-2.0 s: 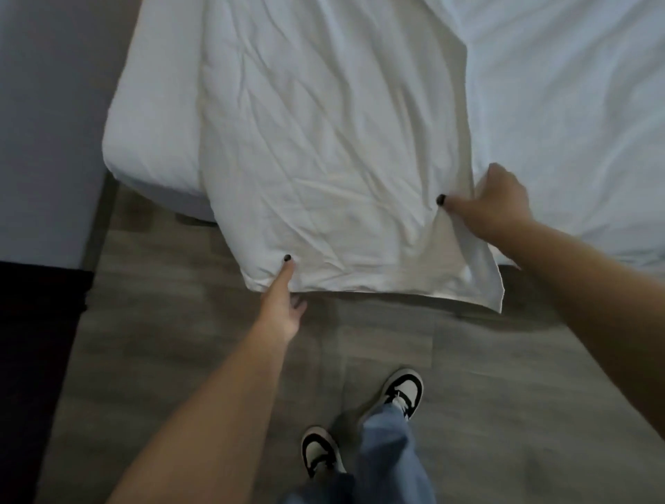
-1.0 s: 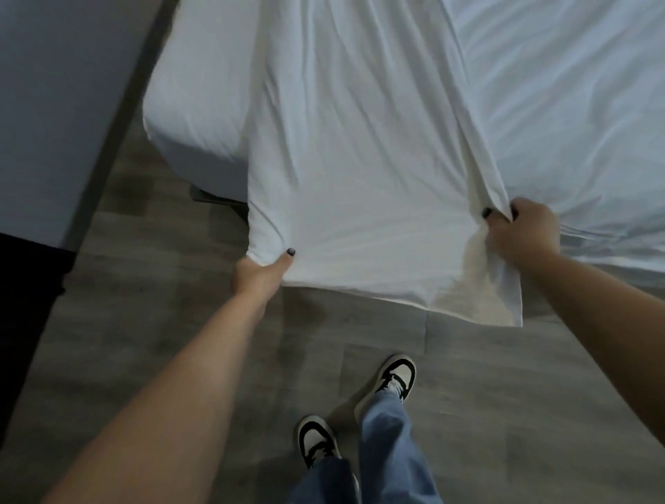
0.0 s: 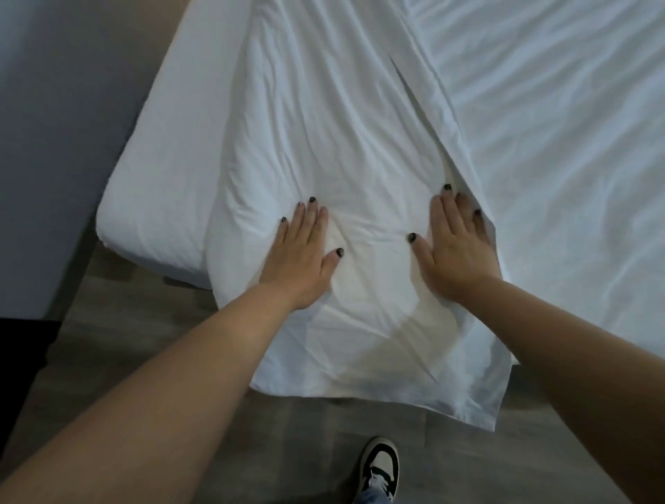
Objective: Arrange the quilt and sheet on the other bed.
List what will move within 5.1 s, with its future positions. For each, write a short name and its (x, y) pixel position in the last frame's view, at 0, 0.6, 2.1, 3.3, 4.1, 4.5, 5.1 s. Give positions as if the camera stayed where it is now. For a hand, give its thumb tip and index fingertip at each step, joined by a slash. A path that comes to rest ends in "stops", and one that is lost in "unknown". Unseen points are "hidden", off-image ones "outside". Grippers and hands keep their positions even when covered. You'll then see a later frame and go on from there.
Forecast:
white quilt: (426, 166) outside outside outside outside outside outside

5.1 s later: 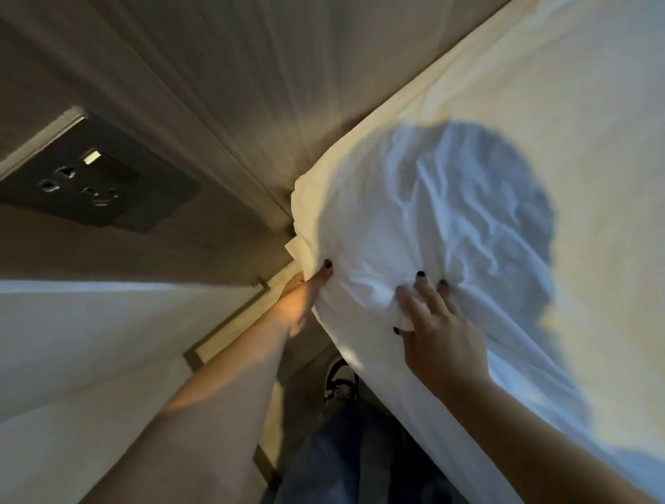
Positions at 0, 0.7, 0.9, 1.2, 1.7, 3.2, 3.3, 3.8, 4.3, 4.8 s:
white quilt: (509, 229) (649, 204) outside (646, 240) (610, 226) outside outside outside outside outside
left hand: (345, 262)/(338, 267) (603, 56)/(605, 56) (571, 54)/(565, 23) (556, 112)/(526, 73) (543, 106)/(509, 93) outside/(657, 241) outside outside outside outside
right hand: (407, 344)/(404, 297) (564, 308)/outside outside outside outside outside outside outside outside outside

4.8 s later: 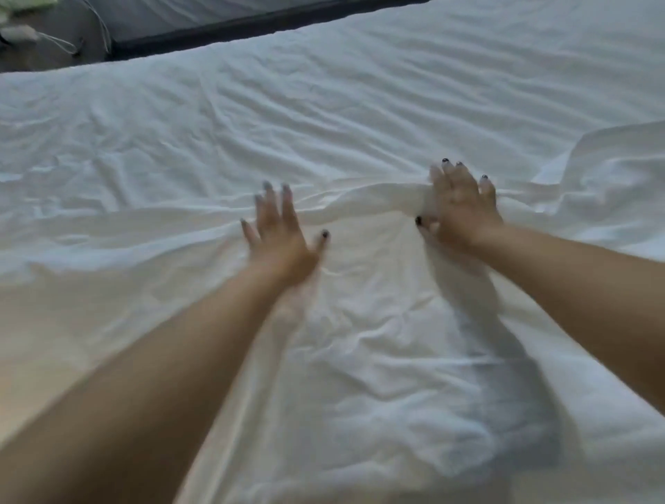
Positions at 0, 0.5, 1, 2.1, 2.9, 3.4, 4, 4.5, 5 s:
white quilt: (343, 244) (414, 242) (602, 212) outside outside outside outside outside outside
left hand: (326, 233)/(286, 189) (363, 284)/(324, 251) (516, 274)/(464, 244) outside outside outside outside outside outside
right hand: (422, 217)/(434, 170) (446, 299)/(441, 262) (655, 234)/outside outside outside outside outside outside outside

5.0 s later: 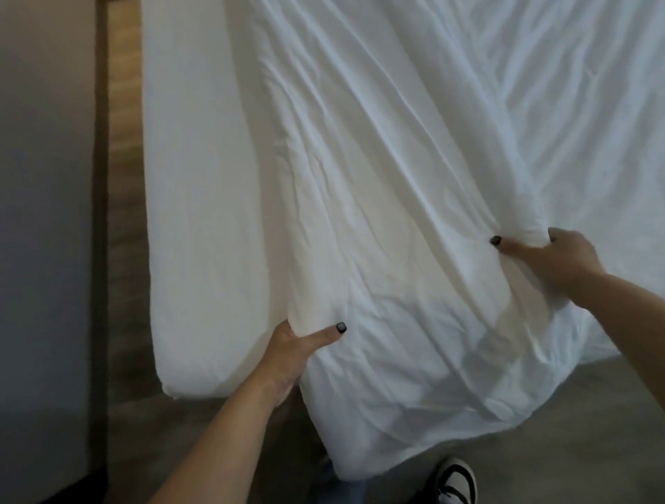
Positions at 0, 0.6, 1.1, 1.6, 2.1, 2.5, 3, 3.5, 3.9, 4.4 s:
white quilt: (447, 197) (528, 249) (512, 282) (613, 238) outside outside outside outside outside (534, 299)
left hand: (343, 329)/(331, 311) (414, 461)/(379, 437) (322, 486)/(309, 490) (532, 405)/(501, 353) outside outside outside outside outside (395, 415)/(386, 393)
right hand: (489, 239)/(524, 259) (565, 417)/(557, 386) (605, 400)/(607, 422) (619, 364)/(626, 318) outside outside outside outside outside outside/(386, 486)

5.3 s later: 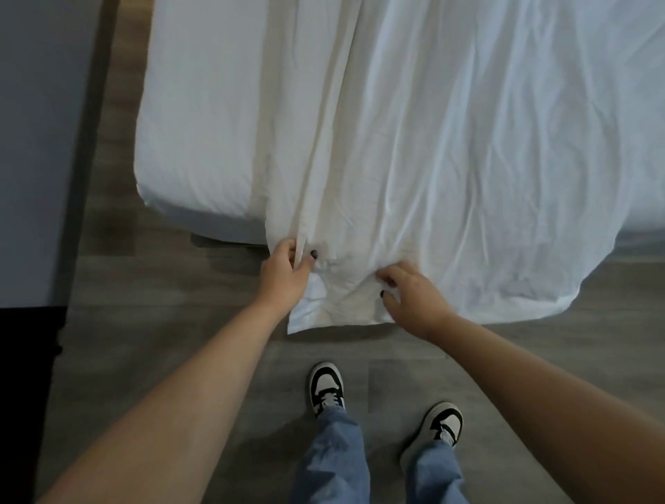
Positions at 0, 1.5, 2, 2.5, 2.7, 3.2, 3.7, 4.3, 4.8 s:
white quilt: (442, 151) (460, 146) (503, 75) outside stops
left hand: (312, 250)/(307, 252) (267, 201)/(273, 217) (269, 185)/(286, 205) unknown
right hand: (384, 292)/(377, 274) (468, 209)/(491, 168) (402, 229)/(400, 177) unknown

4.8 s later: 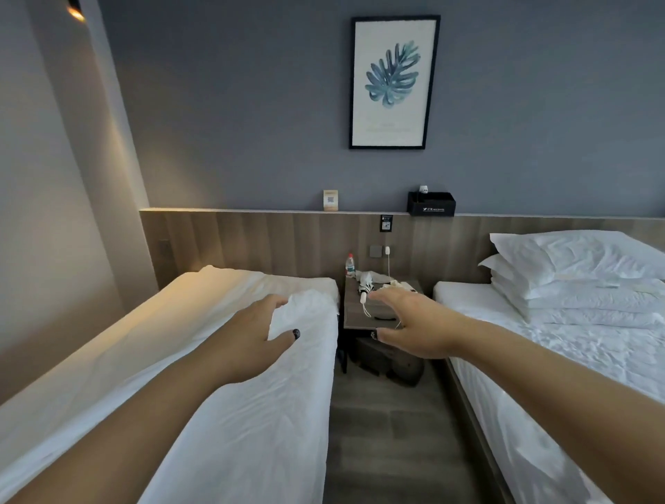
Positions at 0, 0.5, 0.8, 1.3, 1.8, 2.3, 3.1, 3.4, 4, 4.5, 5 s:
white quilt: (166, 348) (166, 348) (166, 348) (166, 348) (166, 348) (166, 348) (221, 360) (217, 338) (227, 343) (223, 342) (229, 353)
left hand: (299, 328)/(288, 295) (338, 265)/(328, 250) (353, 250)/(342, 240) (337, 256)/(318, 238) (316, 279)/(297, 262) (302, 311)/(292, 299) (269, 283)/(268, 284) (249, 260)/(253, 263) (202, 270)/(203, 274) (177, 287)/(181, 291) (179, 300)/(181, 304)
right hand: (374, 328)/(365, 288) (387, 272)/(376, 252) (393, 242)/(381, 228) (356, 235)/(349, 226) (327, 257)/(321, 254) (313, 285)/(309, 287) (298, 281)/(292, 273) (272, 259)/(272, 259) (238, 251)/(240, 253) (224, 261)/(225, 257) (209, 284)/(206, 281)

